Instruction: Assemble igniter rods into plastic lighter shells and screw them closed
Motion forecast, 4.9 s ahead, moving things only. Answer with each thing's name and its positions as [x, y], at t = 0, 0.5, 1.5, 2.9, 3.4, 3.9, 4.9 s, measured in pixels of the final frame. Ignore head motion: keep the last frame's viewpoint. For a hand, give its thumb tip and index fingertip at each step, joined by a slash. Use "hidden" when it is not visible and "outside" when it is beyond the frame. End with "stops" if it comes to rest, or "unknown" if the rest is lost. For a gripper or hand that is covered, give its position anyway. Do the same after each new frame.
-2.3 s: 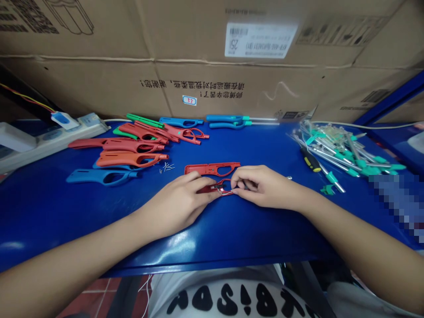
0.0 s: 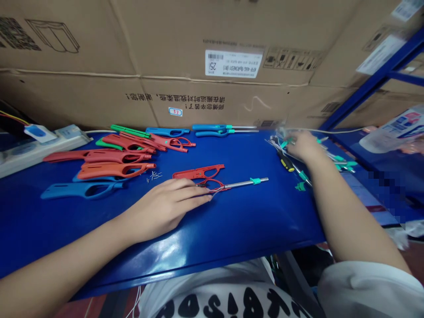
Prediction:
red lighter shell half: [201, 188] [201, 187] [200, 191] [199, 196] [199, 197] [198, 198] [202, 197]
green plastic trigger: hidden [260, 142] [236, 173] [213, 188] [209, 191] stops
left hand: [190, 203]/[213, 200] [192, 209]/[205, 213] [198, 198]/[205, 187] [199, 201]/[208, 191] [200, 202]/[209, 192] [201, 204]/[207, 195] [202, 205]/[213, 192]
right hand: [290, 147]/[284, 141] [260, 146]/[262, 145] [242, 174]/[242, 174] [223, 189]/[222, 192] [218, 193]/[220, 195] [220, 194]/[222, 197] [221, 198]/[217, 196]

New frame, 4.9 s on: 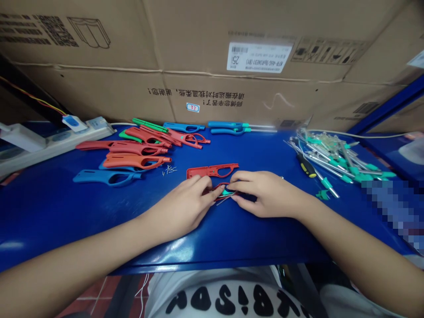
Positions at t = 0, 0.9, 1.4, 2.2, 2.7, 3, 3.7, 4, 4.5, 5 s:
clear lighter gas tank: hidden hidden hidden hidden hidden [348, 125] [220, 185] [214, 177] stops
left hand: [215, 202]/[226, 190] [212, 202]/[225, 190] [210, 201]/[222, 197] [208, 202]/[224, 196] [204, 201]/[222, 195] [205, 199]/[220, 191] [212, 194]/[220, 192] [210, 184]/[211, 188] [210, 180]/[209, 189] [210, 182]/[208, 190]
right hand: [235, 197]/[230, 196] [250, 171]/[245, 171] [319, 154]/[315, 151] [305, 150]/[312, 153] [308, 147]/[312, 143] [331, 118]/[330, 116] [228, 193]/[221, 179] [230, 198]/[226, 195] [231, 185]/[233, 186] [238, 191]/[234, 186]

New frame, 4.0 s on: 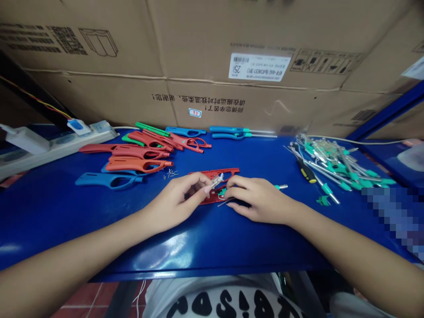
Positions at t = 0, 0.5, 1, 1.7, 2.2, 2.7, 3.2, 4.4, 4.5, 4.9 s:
clear lighter gas tank: [215, 182] [215, 182] [215, 184] [220, 190] [220, 189] [217, 187] stops
left hand: [211, 188]/[212, 192] [212, 185]/[210, 193] [212, 187]/[209, 194] [217, 195]/[217, 198] [216, 194]/[218, 195] [214, 191]/[215, 191] stops
right hand: [231, 203]/[227, 200] [232, 189]/[234, 191] [239, 196]/[235, 190] [249, 194]/[244, 189] [237, 198]/[230, 193] [233, 197]/[231, 198] [232, 196]/[233, 196] [234, 204]/[227, 202] [234, 205]/[226, 201] [234, 206]/[223, 202]

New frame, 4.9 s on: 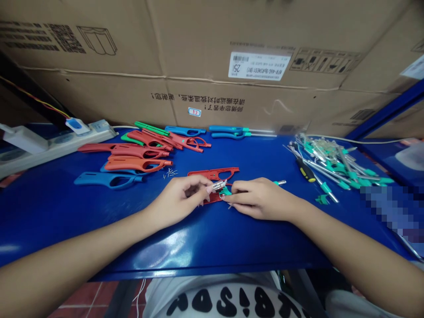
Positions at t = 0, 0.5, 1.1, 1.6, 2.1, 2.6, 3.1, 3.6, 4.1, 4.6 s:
right hand: [234, 205]/[223, 201] [233, 190]/[228, 190] [234, 183]/[226, 189] [235, 184]/[226, 189] [234, 188]/[231, 192] stops

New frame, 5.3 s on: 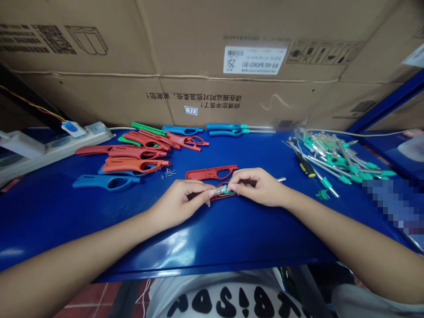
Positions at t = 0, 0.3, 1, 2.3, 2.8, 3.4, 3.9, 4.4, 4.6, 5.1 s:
clear lighter gas tank: [219, 190] [219, 190] [219, 191] [220, 189] [219, 190] [218, 188] [218, 188] [217, 187] [212, 190] [219, 215]
left hand: [215, 193]/[211, 207] [216, 193]/[213, 206] [216, 194]/[211, 209] [216, 192]/[214, 206] [216, 191]/[211, 207] [215, 189]/[214, 203] [216, 190]/[215, 202] [214, 190]/[218, 191] [209, 188]/[210, 190] [221, 227]/[206, 217]
right hand: [229, 188]/[232, 193] [229, 188]/[232, 194] [228, 190]/[231, 195] [228, 187]/[230, 190] [228, 187]/[230, 190] [228, 185]/[227, 189] [228, 185]/[227, 187] [227, 183]/[228, 185] [230, 176]/[230, 179] [230, 175]/[230, 179]

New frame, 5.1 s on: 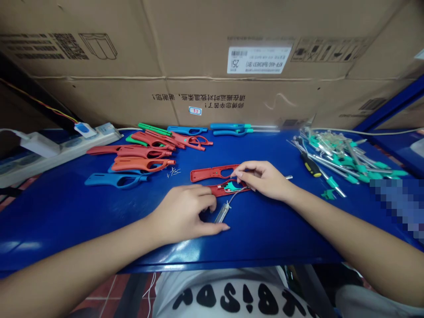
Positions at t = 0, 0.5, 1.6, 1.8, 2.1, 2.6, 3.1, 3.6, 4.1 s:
clear lighter gas tank: [223, 213] [213, 194] [214, 195] [214, 195] [214, 195] [210, 195] hidden hidden hidden
left hand: [225, 224]/[210, 214] [210, 200]/[209, 198] [212, 197]/[217, 197] [212, 197]/[216, 198] [212, 196]/[214, 196] [210, 196]/[212, 192] [213, 201]/[229, 195] [212, 201]/[232, 195] [213, 200]/[234, 193]
right hand: [234, 174]/[233, 178] [236, 175]/[234, 178] [237, 200]/[221, 194] [238, 201]/[220, 196] [237, 198]/[221, 195] [242, 193]/[240, 191] [240, 193]/[240, 191] stops

